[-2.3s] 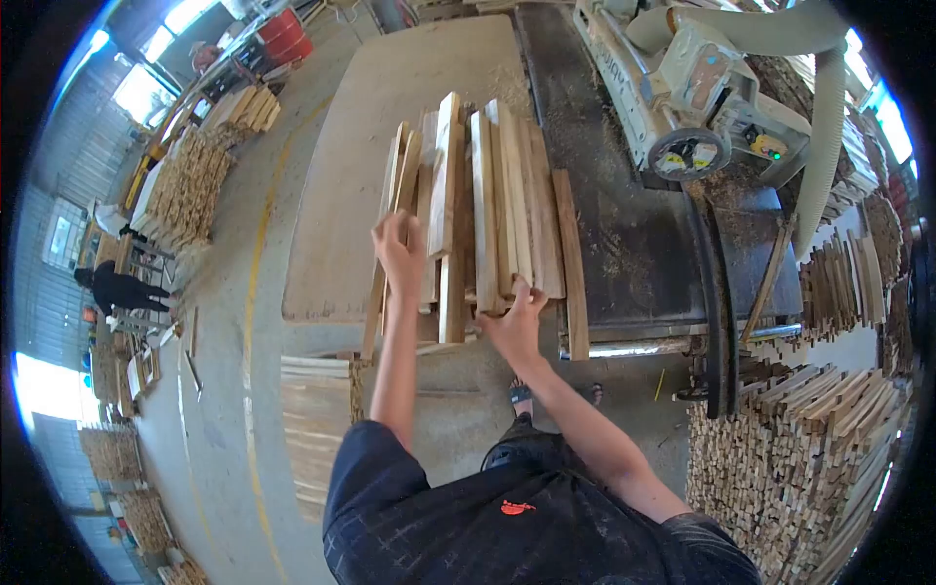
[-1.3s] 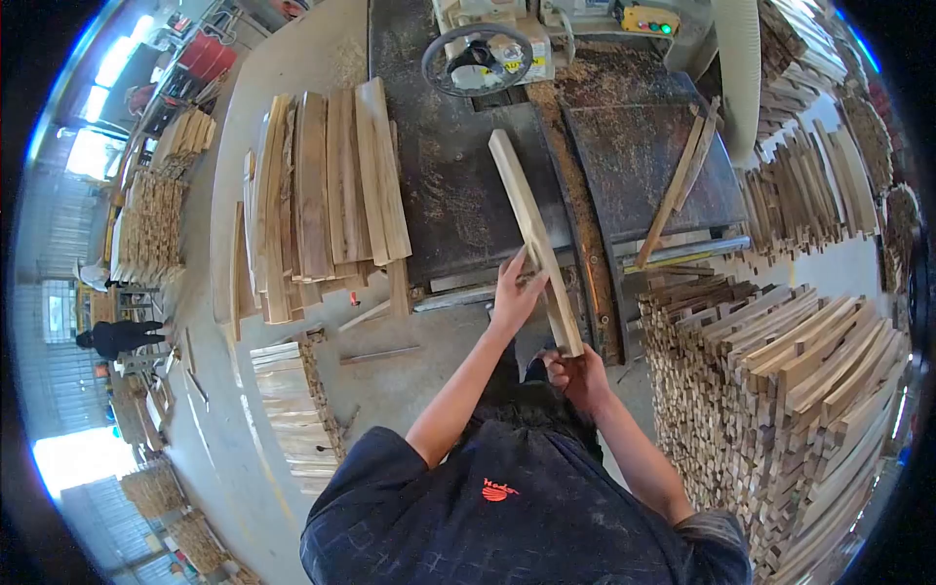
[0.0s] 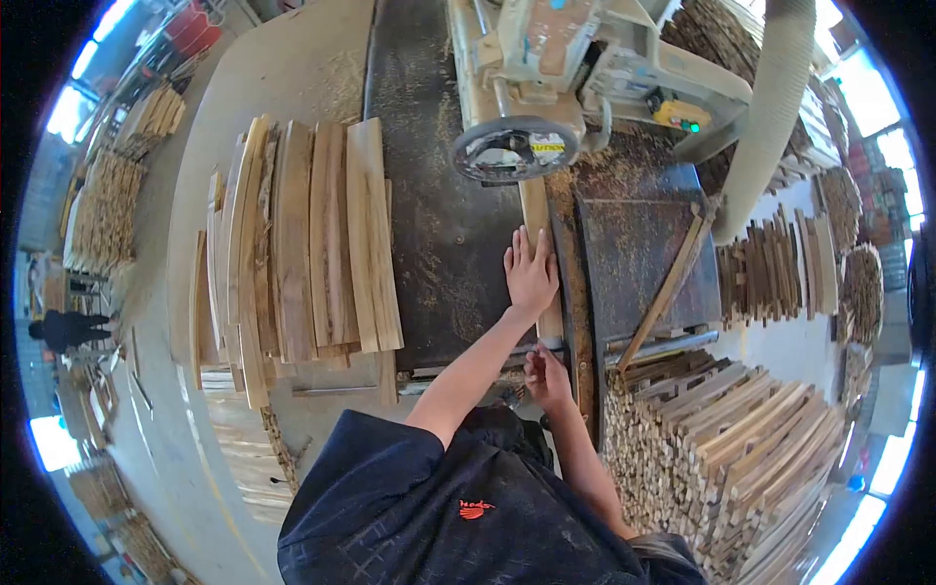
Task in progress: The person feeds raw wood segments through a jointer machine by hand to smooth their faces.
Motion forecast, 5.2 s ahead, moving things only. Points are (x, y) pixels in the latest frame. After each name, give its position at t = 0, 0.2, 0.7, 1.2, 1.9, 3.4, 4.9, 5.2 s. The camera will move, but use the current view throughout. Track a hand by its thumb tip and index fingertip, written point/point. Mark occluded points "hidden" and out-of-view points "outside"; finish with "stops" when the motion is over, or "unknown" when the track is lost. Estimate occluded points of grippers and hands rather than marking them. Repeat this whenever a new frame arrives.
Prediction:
narrow pale wood board: (538, 227) (540, 259) (551, 353) (553, 331) (553, 376) (535, 207) hidden hidden
wide pale wood board: (373, 234) (373, 234) (373, 234) (373, 234) (373, 234) (373, 234) (468, 313) (523, 303)
left hand: (550, 257)/(541, 230) (554, 314)/(545, 285) (550, 402)/(552, 388) (562, 400)/(551, 365) (553, 432)/(546, 401) (534, 225)/(512, 211) (472, 380)/(470, 364) (539, 368)/(529, 342)
right hand: (544, 345)/(534, 350) (564, 382)/(553, 375) (565, 448)/(553, 465) (546, 441)/(538, 450) (564, 459)/(560, 437) (546, 305)/(530, 321) (512, 433)/(502, 422) (532, 419)/(522, 420)

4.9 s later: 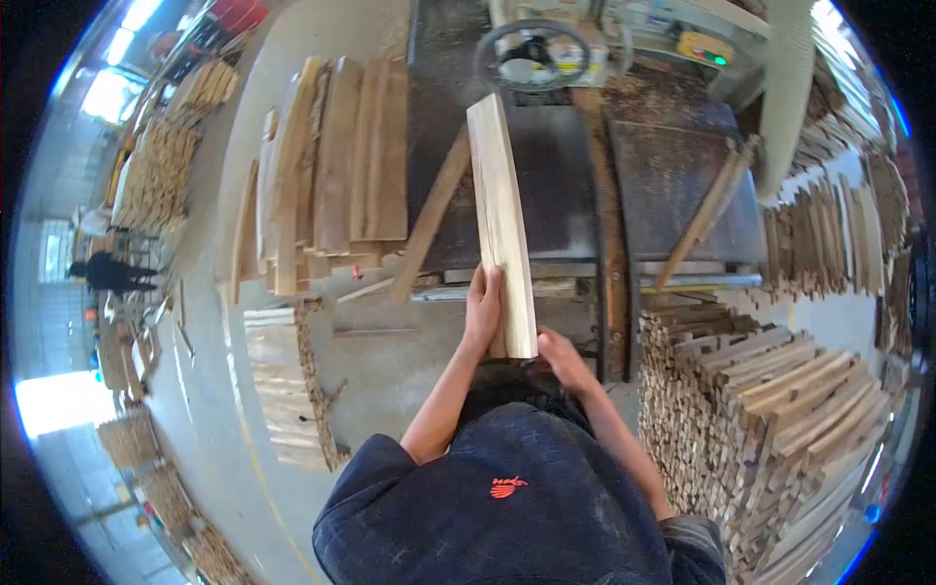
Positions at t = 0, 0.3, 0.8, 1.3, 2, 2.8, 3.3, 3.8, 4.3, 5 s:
wide pale wood board: (502, 222) (560, 222) (565, 159) (564, 153) (563, 152) (563, 151) (563, 150) (563, 150) (565, 152) (565, 135)
left hand: (495, 268)/(497, 259) (569, 274)/(558, 243) (583, 201)/(565, 168) (579, 167)/(560, 137) (583, 173)/(564, 141) (583, 171)/(563, 140) (580, 171)/(561, 139) (580, 171)/(560, 140) (579, 173)/(559, 147) (487, 122)/(483, 110)
right hand: (535, 337)/(527, 329) (560, 335)/(551, 339) (580, 264)/(562, 286) (578, 229)/(560, 249) (581, 229)/(556, 251) (579, 228)/(555, 251) (579, 230)/(556, 252) (577, 229)/(555, 252) (578, 235)/(557, 250) (574, 181)/(559, 194)

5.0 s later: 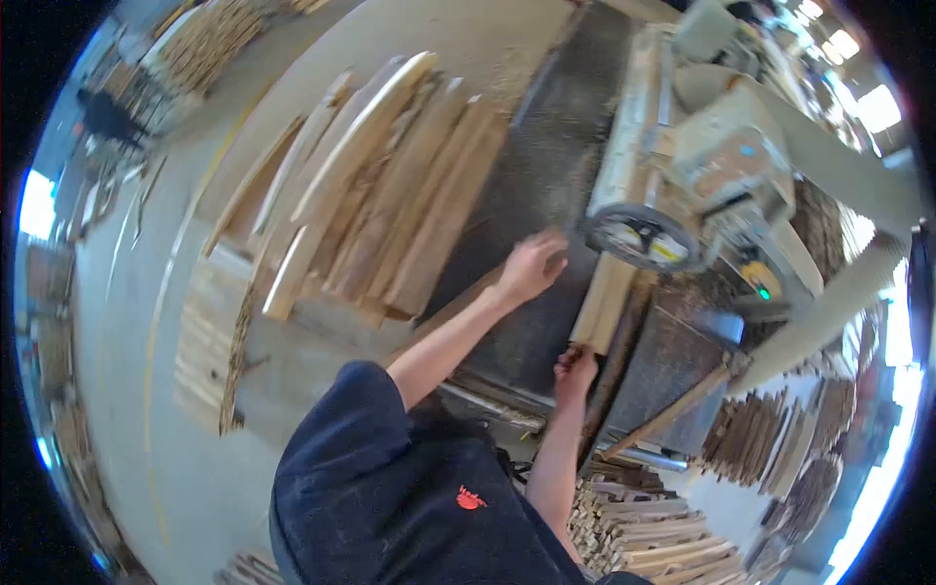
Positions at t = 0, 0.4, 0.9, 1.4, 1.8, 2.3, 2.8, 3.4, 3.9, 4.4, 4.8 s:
wide pale wood board: (607, 292) (613, 272) hidden hidden hidden hidden hidden hidden hidden hidden hidden
wide streaked brown board: (445, 212) (445, 212) (445, 212) (450, 192) (458, 225) (511, 345) (554, 376) (583, 330) (591, 309) (591, 314) (601, 299)
left hand: (562, 264)/(566, 250) (448, 273)/(448, 247) (464, 284)/(468, 262) (434, 296)/(428, 250) (417, 311)/(428, 278) (470, 405)/(466, 372) (512, 443)/(508, 412) (572, 401)/(549, 355) (592, 355)/(569, 307) (587, 353)/(566, 309) (590, 285)/(586, 261)
right hand: (593, 344)/(574, 348) (617, 292)/(598, 295) (580, 280)/(572, 290) (481, 342)/(513, 322) (475, 310)/(481, 295) (480, 449)/(513, 412) (515, 471)/(512, 460) (552, 430)/(530, 431) (570, 388)/(553, 396) (571, 391)/(552, 403) (585, 363)/(569, 375)

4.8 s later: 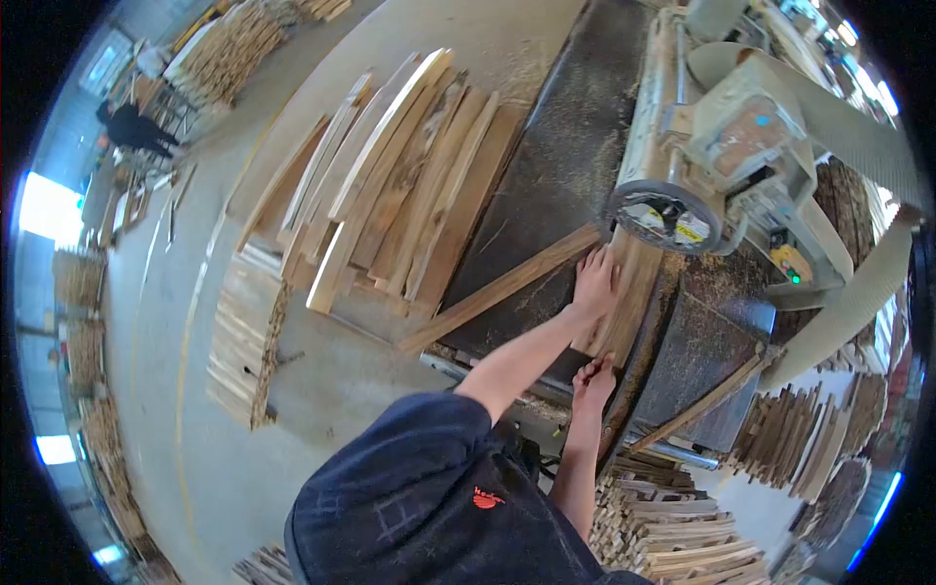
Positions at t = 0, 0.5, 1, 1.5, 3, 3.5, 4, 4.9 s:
wide streaked brown board: (629, 285) (633, 258) hidden hidden hidden hidden hidden hidden
narrow brown wood board: (472, 202) (478, 182) (519, 220) (530, 278) (603, 358) (603, 347) (631, 301) (650, 272)
thin pale wood offcut: (455, 190) (455, 190) (455, 190) (455, 190) (455, 190) (455, 190) (455, 190) (486, 186)
left hand: (616, 270)/(611, 245) (450, 274)/(460, 238) (485, 264)/(470, 241) (507, 372)/(527, 331) (579, 425)/(588, 375) (585, 403)/(585, 364) (630, 327)/(623, 298) (454, 268)/(450, 239)
right hand: (613, 351)/(596, 363) (640, 287)/(624, 296) (603, 292)/(590, 299) (553, 422)/(542, 419) (567, 457)/(556, 444) (558, 451)/(552, 438) (593, 386)/(572, 403) (640, 280)/(622, 288)

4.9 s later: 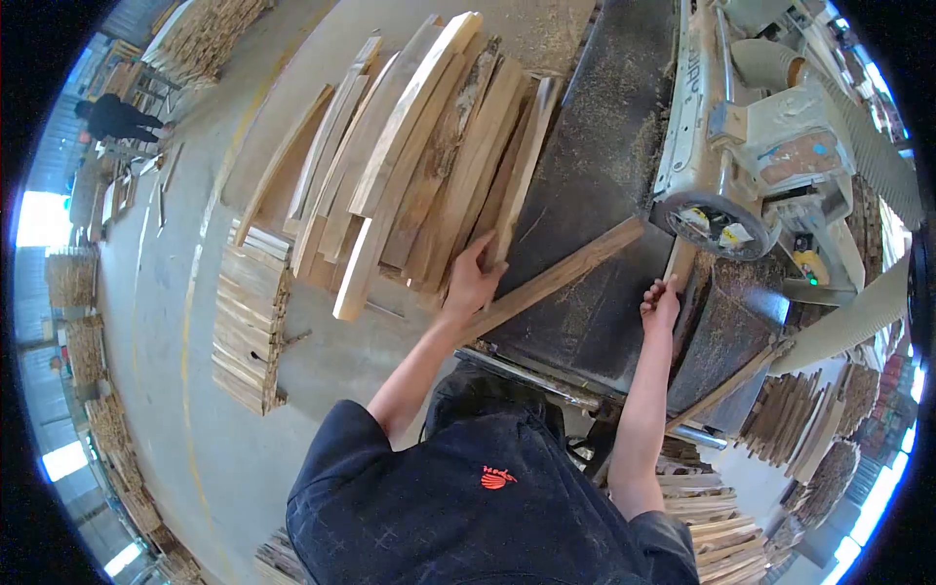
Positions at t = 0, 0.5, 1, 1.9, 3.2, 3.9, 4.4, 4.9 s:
long brown wood strip: (553, 279) (553, 279) (553, 279) (553, 279) (553, 279) (553, 279) (553, 279) (570, 267)
thin pale wood offcut: (524, 168) (586, 195) (623, 10) hidden hidden hidden hidden hidden
pale board with dark patch: (412, 108) (412, 108) (415, 102) (560, 300) (628, 372) (662, 302) stops
left hand: (494, 262)/(491, 232) (549, 252)/(546, 237) (385, 195)/(363, 169) (568, 414)/(568, 367) (608, 424)/(605, 398) (661, 339)/(653, 312) (669, 287)/(671, 265) (572, 280)/(554, 271)
right hand: (675, 274)/(658, 281) (543, 298)/(540, 295) (684, 57)/(657, 39) (574, 420)/(574, 402) (578, 466)/(567, 458) (625, 378)/(615, 391) (642, 351)/(621, 357) (646, 352)/(626, 359)

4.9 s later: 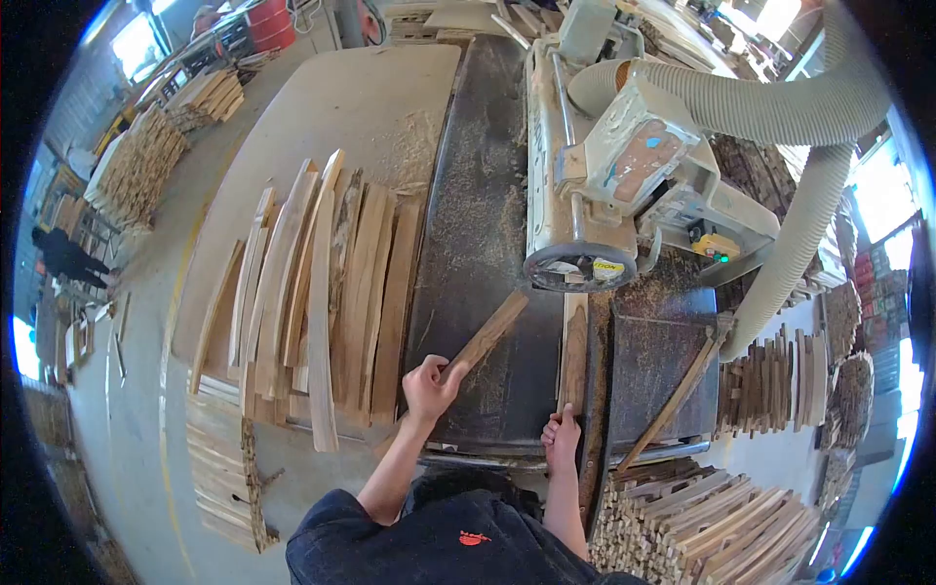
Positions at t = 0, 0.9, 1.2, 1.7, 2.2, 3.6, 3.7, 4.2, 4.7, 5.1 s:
long brown wood strip: (468, 355) (428, 341) stops
left hand: (464, 368)/(448, 364) (577, 394)/(563, 366) (572, 393)/(565, 364) stops
right hand: (571, 403)/(554, 417) (566, 403)/(556, 396) (577, 399)/(559, 399) (573, 404)/(557, 416) (569, 403)/(554, 416) (568, 403)/(554, 418) (568, 404)/(555, 418) (568, 400)/(554, 414) (570, 406)/(557, 419) (574, 402)/(561, 418)

